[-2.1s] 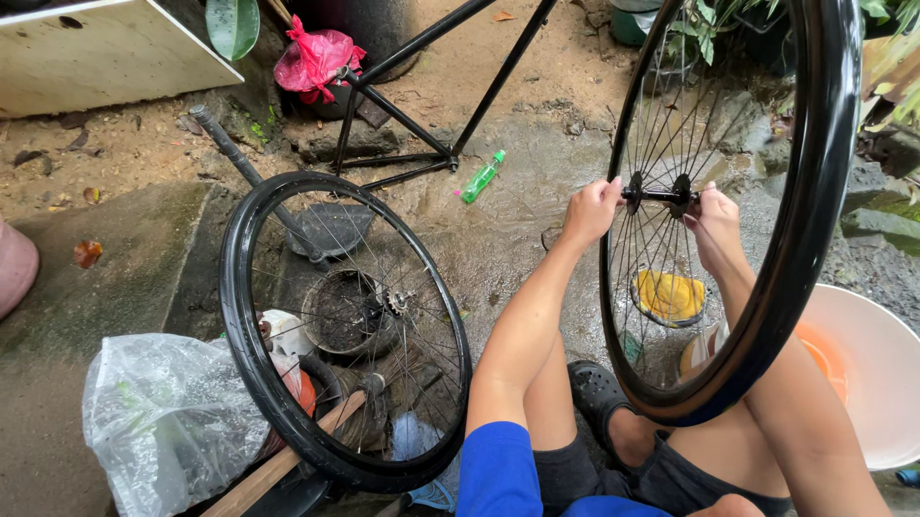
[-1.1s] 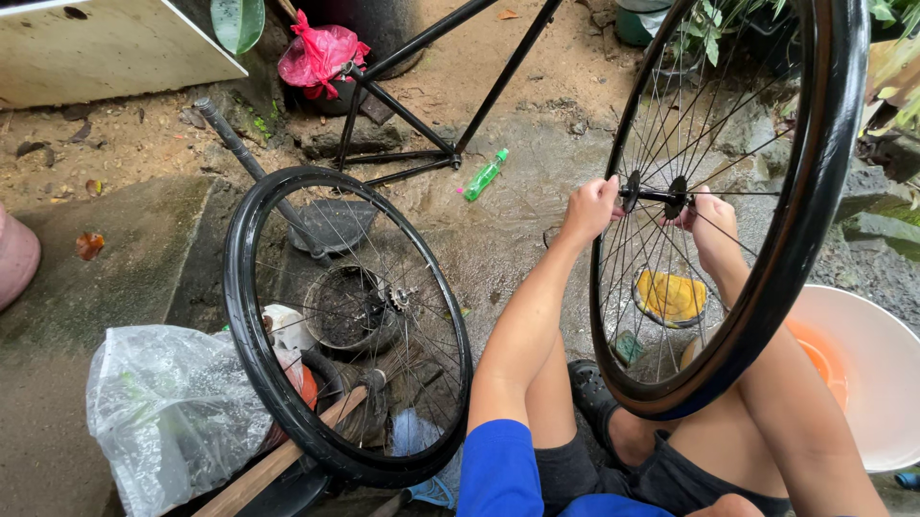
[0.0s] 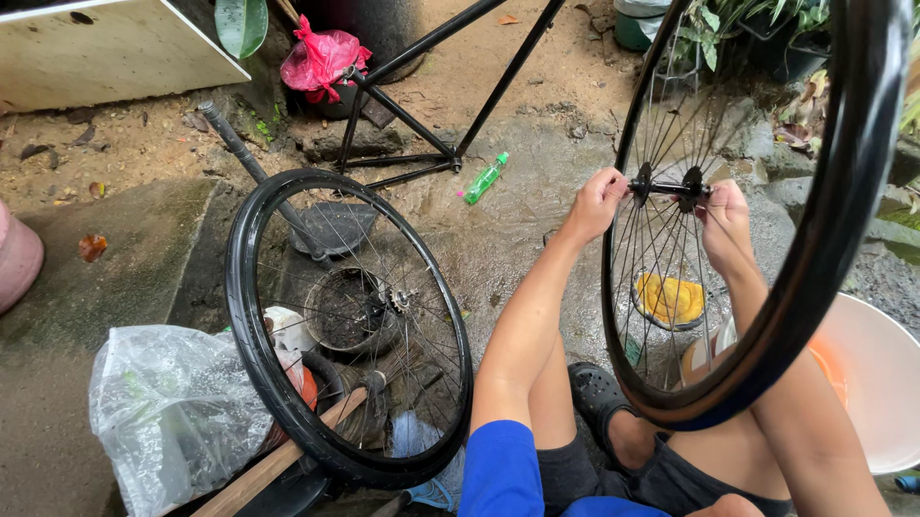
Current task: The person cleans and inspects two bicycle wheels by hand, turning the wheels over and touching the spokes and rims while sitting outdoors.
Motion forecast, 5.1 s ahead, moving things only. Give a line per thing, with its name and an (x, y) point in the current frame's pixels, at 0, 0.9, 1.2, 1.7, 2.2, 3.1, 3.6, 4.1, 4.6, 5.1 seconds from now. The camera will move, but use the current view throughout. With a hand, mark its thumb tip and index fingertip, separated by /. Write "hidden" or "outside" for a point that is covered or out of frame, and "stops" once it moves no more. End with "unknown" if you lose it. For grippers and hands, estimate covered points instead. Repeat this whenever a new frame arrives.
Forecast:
black bicycle front wheel: (670, 190) (734, 189) (750, 196) (739, 179) (660, 208) (664, 195) stops
left hand: (625, 181)/(623, 187) (670, 192)/(678, 178) (687, 210)/(699, 187) (686, 175)/(689, 165) (621, 193)/(622, 225) (615, 173)/(619, 207) (619, 174)/(621, 209) (621, 177)/(622, 212) stops
right hand: (719, 184)/(704, 197) (815, 191)/(798, 177) (839, 187)/(819, 170) (813, 182)/(791, 172) (697, 193)/(687, 217) (711, 186)/(711, 208) stops

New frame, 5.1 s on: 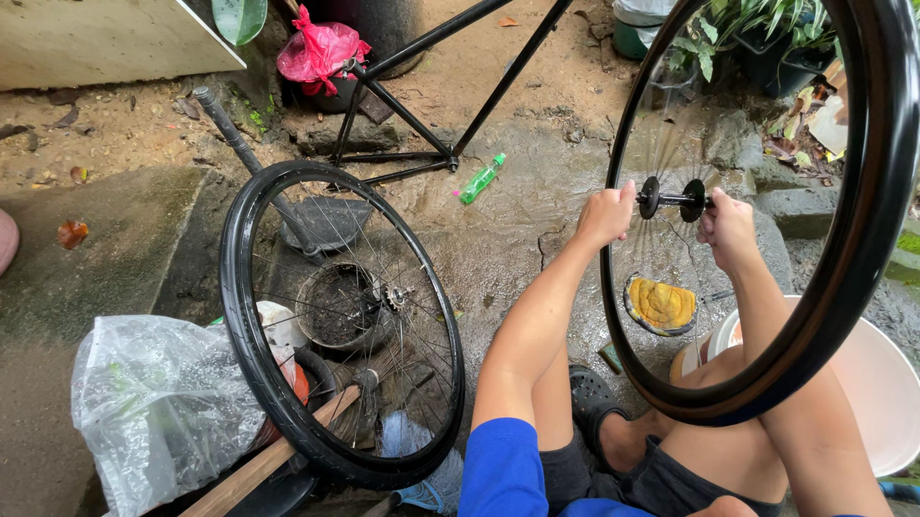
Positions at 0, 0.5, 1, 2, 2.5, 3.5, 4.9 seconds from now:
left hand: (631, 181)/(626, 218) (632, 179)/(626, 217) (632, 179)/(627, 216) (630, 182)/(624, 219) (630, 181)/(624, 219) (627, 181)/(621, 219) (611, 184)/(611, 219)
right hand: (717, 189)/(713, 211) (715, 190)/(714, 211) (713, 189)/(709, 211) (712, 191)/(708, 211) (711, 190)/(707, 212) (708, 190)/(704, 212) (697, 194)/(696, 211)

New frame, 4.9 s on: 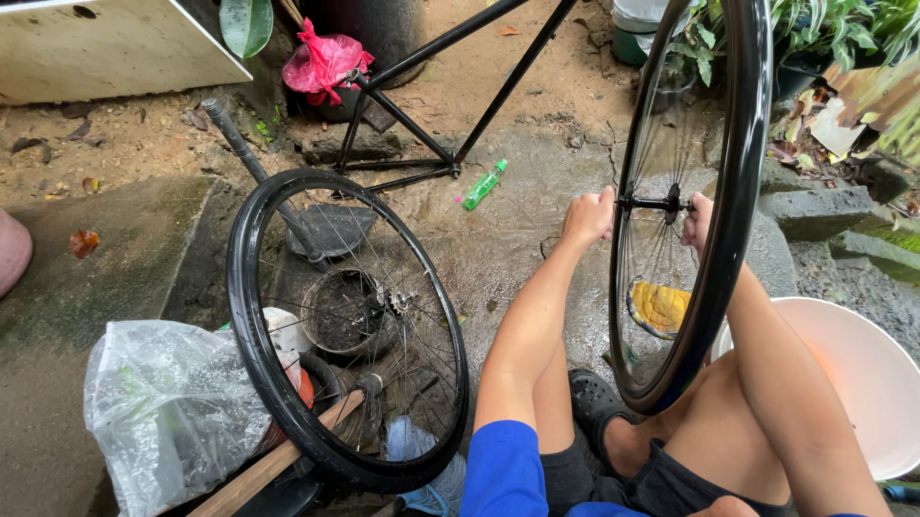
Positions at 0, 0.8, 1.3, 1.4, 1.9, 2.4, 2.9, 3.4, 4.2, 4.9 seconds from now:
black bicycle front wheel: (654, 204) (652, 203) (652, 203) (652, 203) (652, 202) (650, 204) (633, 213) (628, 221) (620, 230) (617, 235)
left hand: (608, 186)/(610, 221) (606, 184)/(610, 217) (605, 185)/(608, 218) (606, 185)/(609, 217) (605, 185)/(609, 218) (605, 185)/(607, 218) (591, 198)/(598, 225) (591, 212)/(597, 235) (581, 230)/(587, 242) (578, 232)/(582, 243)
right hand: (696, 194)/(695, 211) (693, 195)/(694, 216) (694, 196)/(696, 215) (693, 196)/(697, 215) (693, 196)/(693, 215) (691, 197)/(690, 215) (670, 213)/(665, 223) (664, 219)/(658, 225) (645, 217)/(641, 228) (643, 222)/(640, 230)

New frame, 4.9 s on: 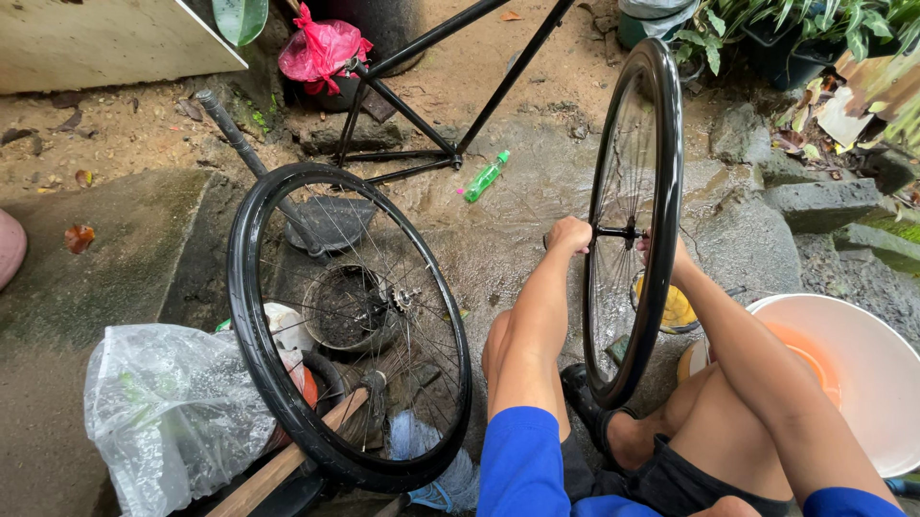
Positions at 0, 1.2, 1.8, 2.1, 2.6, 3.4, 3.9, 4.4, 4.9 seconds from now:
black bicycle front wheel: (620, 233) (613, 241) (612, 241) (610, 243) (615, 242) (631, 227) (630, 205) (626, 196) (633, 193)
left hand: (580, 230)/(583, 241) (575, 241)/(580, 249) (575, 244)/(578, 251) (572, 248)/(577, 255) (572, 250)/(575, 256) (597, 195)/(592, 194) (657, 211)/(651, 158) (673, 214)/(654, 163) (671, 232)/(658, 161)
right hand: (646, 220)/(642, 228) (638, 231)/(632, 236) (637, 235)/(632, 249) (637, 236)/(632, 251) (636, 237)/(641, 246) (687, 228)/(699, 170) (664, 276)/(677, 199) (659, 278)/(677, 210) (676, 251)/(677, 208)

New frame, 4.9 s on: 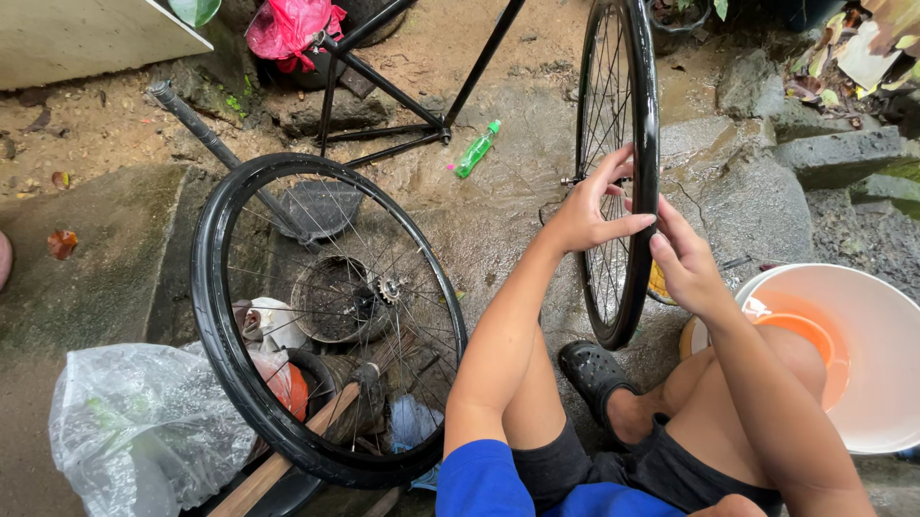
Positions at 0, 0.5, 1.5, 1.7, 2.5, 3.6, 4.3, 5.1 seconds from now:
black bicycle front wheel: (607, 178) (598, 172) (602, 176) (584, 174) (578, 178) (598, 175) (623, 192) (630, 207)
left hand: (646, 222)/(633, 142) (620, 168)/(606, 130) (621, 181)/(609, 150) (600, 185)/(596, 164) (577, 189)/(584, 153) (609, 183)/(618, 165) (672, 213)/(672, 174) (714, 280)/(676, 185)
right hand: (653, 240)/(655, 193) (624, 260)/(629, 212) (607, 272)/(623, 209) (587, 287)/(598, 225) (574, 286)/(579, 225) (593, 280)/(607, 217) (661, 246)/(683, 187) (719, 227)/(723, 173)

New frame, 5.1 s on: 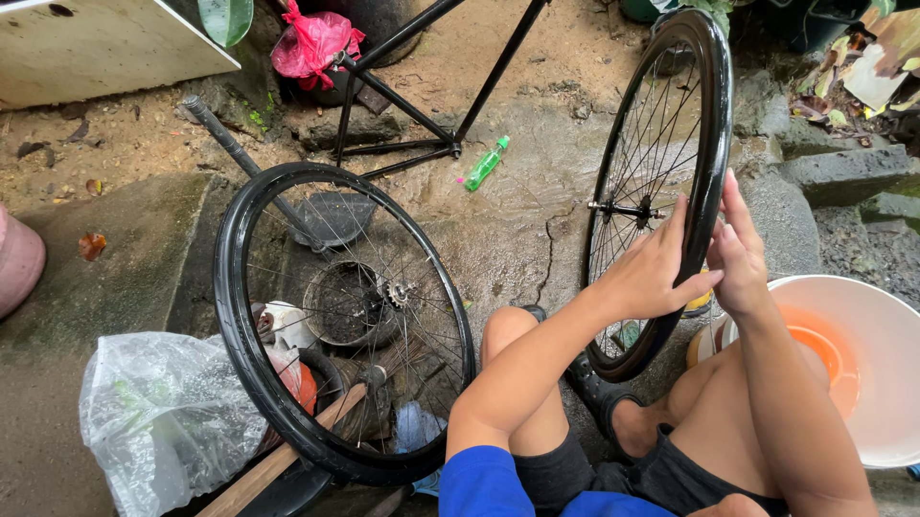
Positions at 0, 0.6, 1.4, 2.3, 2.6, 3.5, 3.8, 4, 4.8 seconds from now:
black bicycle front wheel: (638, 210) (637, 173) (644, 180) (660, 173) (675, 130) (616, 145) (622, 148) stops
left hand: (720, 278)/(682, 188) (666, 176)/(636, 143) (666, 269)/(645, 233) (680, 248)/(660, 220) (653, 193)/(633, 194) (558, 141)/(547, 140) (564, 142)/(553, 141) (579, 139)/(567, 133) (630, 149)/(630, 145)
right hand: (725, 229)/(729, 178) (609, 294)/(644, 242) (703, 203)/(682, 180) (690, 213)/(689, 174) (706, 193)/(700, 164) (699, 197)/(700, 180) (696, 199)/(698, 182) (689, 203)/(693, 186) (617, 237)/(664, 183)

